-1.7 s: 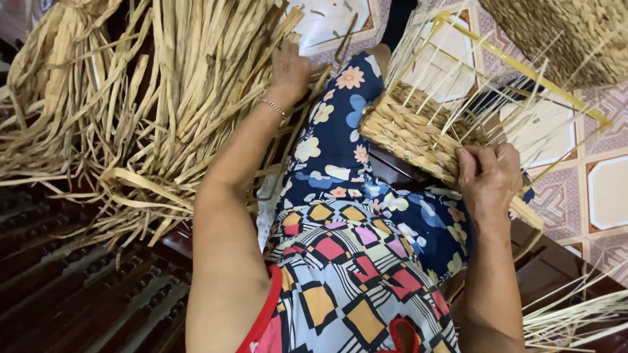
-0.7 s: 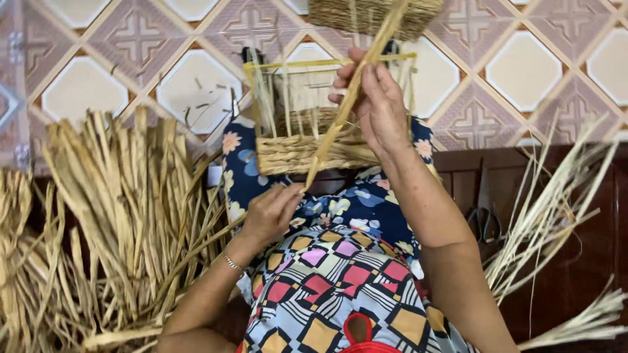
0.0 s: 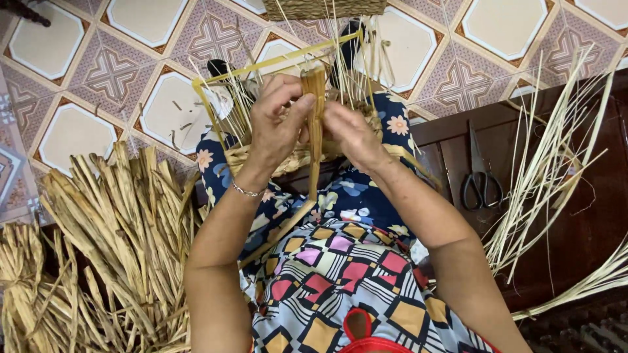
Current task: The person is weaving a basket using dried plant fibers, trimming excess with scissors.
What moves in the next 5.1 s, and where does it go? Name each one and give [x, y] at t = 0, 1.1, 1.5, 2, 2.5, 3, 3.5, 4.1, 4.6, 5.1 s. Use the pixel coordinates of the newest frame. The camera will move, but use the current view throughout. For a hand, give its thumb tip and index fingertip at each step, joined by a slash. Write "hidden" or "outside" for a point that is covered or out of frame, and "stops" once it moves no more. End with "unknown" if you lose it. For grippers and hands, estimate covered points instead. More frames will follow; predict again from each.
partly woven basket with yellow frame: [285, 108] [302, 117] [303, 116] [305, 114] [308, 116] [307, 112] stops
long dried fiber strand: [316, 137] [406, 125] [401, 121] [403, 120] [426, 118] [412, 114] [426, 135] [419, 145] [424, 145] [430, 145]
left hand: [312, 98]/[311, 90] [293, 138]/[286, 135] [292, 153]/[284, 155] [297, 132]/[290, 124] [296, 140]/[309, 130] [296, 128]/[287, 105] [314, 131]/[308, 148] [309, 135]/[314, 131] [315, 125]/[307, 135] [314, 127]/[305, 135]
right hand: [322, 117]/[307, 112] [322, 117]/[334, 119] [308, 140]/[319, 130] [314, 142]/[319, 133] [356, 142]/[363, 130] [314, 125]/[313, 117] [313, 110]/[305, 100] [328, 124]/[326, 114] [368, 121]/[362, 126] [368, 122]/[363, 125]

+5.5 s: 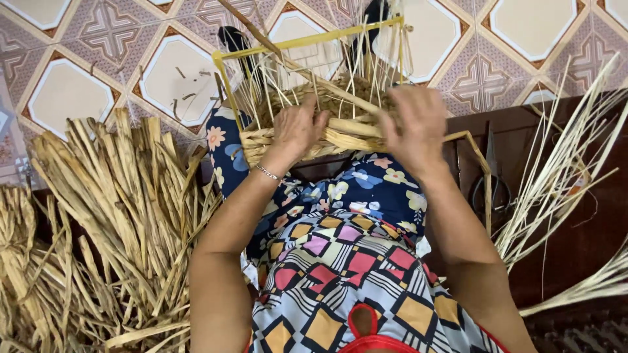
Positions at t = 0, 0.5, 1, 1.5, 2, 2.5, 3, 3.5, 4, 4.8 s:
long dried fiber strand: [456, 136] [394, 151] [396, 150] [407, 149] [441, 146] [450, 105] [450, 101] [454, 163] [469, 143] [480, 140]
left hand: [324, 116]/[314, 111] [318, 114]/[304, 98] [320, 117]/[307, 126] [338, 102]/[327, 105] [330, 119]/[332, 113] [343, 150]/[335, 133] [328, 131]/[325, 123] [333, 112]/[330, 100] [339, 133]/[349, 118] [341, 122]/[340, 114]
right hand: [380, 113]/[387, 103] [431, 142]/[428, 143] [509, 132]/[483, 136] [425, 145]/[416, 151] [367, 154]/[375, 142] [356, 120]/[370, 106] [347, 129]/[361, 109] [361, 126]/[367, 121] [362, 175]/[370, 168] [349, 120]/[353, 122]

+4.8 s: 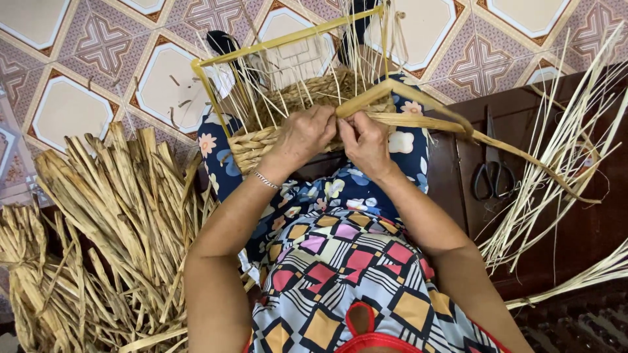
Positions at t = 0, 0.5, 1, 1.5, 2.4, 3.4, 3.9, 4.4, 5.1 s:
long dried fiber strand: [471, 133] [464, 130] [466, 136] [408, 154] [379, 139] [422, 161] stops
black-handled scissors: [492, 160] [492, 160] [492, 160] [492, 160] [492, 160] [503, 160] [498, 162] [533, 214] [368, 55]
left hand: [333, 120]/[332, 112] [332, 112]/[332, 108] [338, 105]/[334, 106] [352, 140]/[340, 127] [329, 109]/[326, 110] [332, 97]/[318, 79] [330, 99]/[323, 80] [313, 53]/[314, 60] outside
right hand: [341, 118]/[345, 119] [343, 133]/[343, 138] [386, 129]/[389, 113] [368, 108]/[400, 88] [353, 115]/[372, 108] [505, 160]/[504, 158] [491, 179]/[502, 170] [533, 219]/[538, 194] [374, 103]/[392, 56]

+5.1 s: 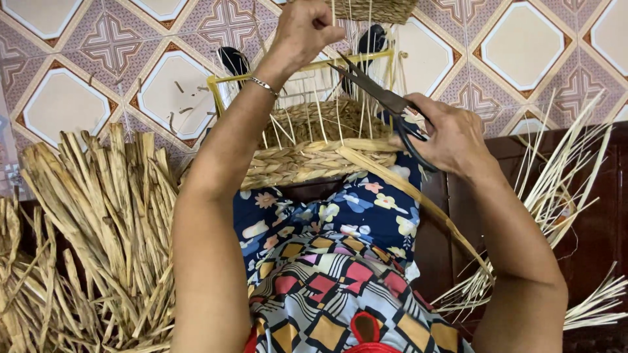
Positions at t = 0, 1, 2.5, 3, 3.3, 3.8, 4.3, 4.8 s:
long dried fiber strand: [417, 196] [417, 196] [417, 196] [417, 196] [417, 196] [417, 196] [417, 198] [396, 185]
black-handled scissors: [392, 103] [425, 109] [497, 108] [487, 166] [482, 179] [519, 211] [523, 214] [535, 223]
left hand: [342, 30]/[328, 35] outside/[343, 5] [434, 140]/[448, 93] [448, 193]/[460, 150] [440, 214]/[454, 159] [333, 157]/[336, 151] [344, 146]/[340, 146] [342, 137]/[341, 128]
right hand: [390, 144]/[408, 103] [418, 145]/[427, 110] [437, 129]/[469, 100] [451, 181]/[469, 163] [463, 187]/[480, 173] [511, 223]/[524, 217] [486, 185]/[496, 179] [399, 163]/[407, 162]

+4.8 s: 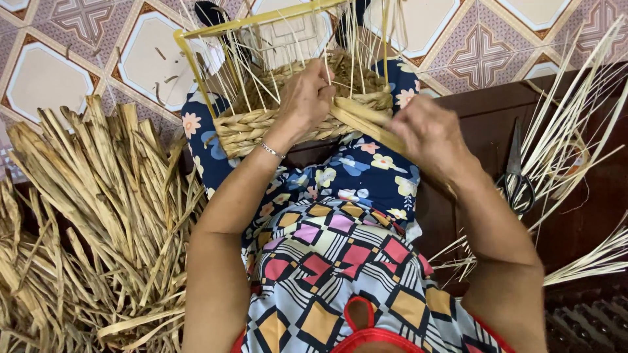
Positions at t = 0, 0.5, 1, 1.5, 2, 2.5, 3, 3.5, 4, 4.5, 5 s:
long dried fiber strand: [392, 142] [376, 131] [481, 86] [387, 90] [398, 78] [445, 111] [449, 108] [469, 103] [423, 119] [393, 115] [395, 113]
left hand: [330, 89]/[328, 79] [337, 89]/[341, 82] [349, 124]/[352, 101] [351, 101]/[357, 89] [352, 98]/[354, 89] [342, 89]/[337, 87] [340, 83]/[336, 71] [346, 112]/[361, 88] [359, 92]/[362, 86] [357, 95]/[353, 89] [356, 87]/[362, 53]
right hand: [392, 115]/[401, 113] [377, 142]/[389, 126] [379, 82]/[385, 73] [399, 83]/[397, 92] [381, 87]/[393, 78] [368, 102]/[388, 94] [383, 117]/[395, 109] [381, 88]/[400, 83] [396, 80]/[402, 79] [370, 90]/[394, 85] [394, 126]/[406, 106]

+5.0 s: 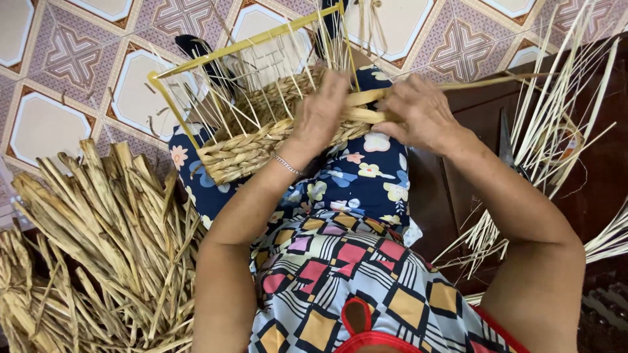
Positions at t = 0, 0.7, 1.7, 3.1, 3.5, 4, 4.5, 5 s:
partly woven basket with yellow frame: [260, 100] [262, 103] [270, 111] [263, 103] [261, 103] [258, 100] [266, 103] [272, 104]
long dried fiber strand: [378, 118] [342, 38] [361, 62] [417, 93] [334, 92] [261, 113] [258, 162] [278, 144]
left hand: [334, 99]/[334, 65] [341, 89]/[328, 63] [348, 93]/[350, 89] [353, 85]/[343, 78] [361, 116]/[351, 84] [327, 95]/[335, 86] [334, 109]/[344, 100] [338, 76]/[329, 51]
right hand: [376, 132]/[385, 111] [360, 70]/[362, 64] [380, 66]/[379, 71] [477, 74]/[469, 71] [336, 111]/[316, 102] [365, 94]/[365, 89] [359, 75]/[365, 70] [360, 67]/[349, 69]

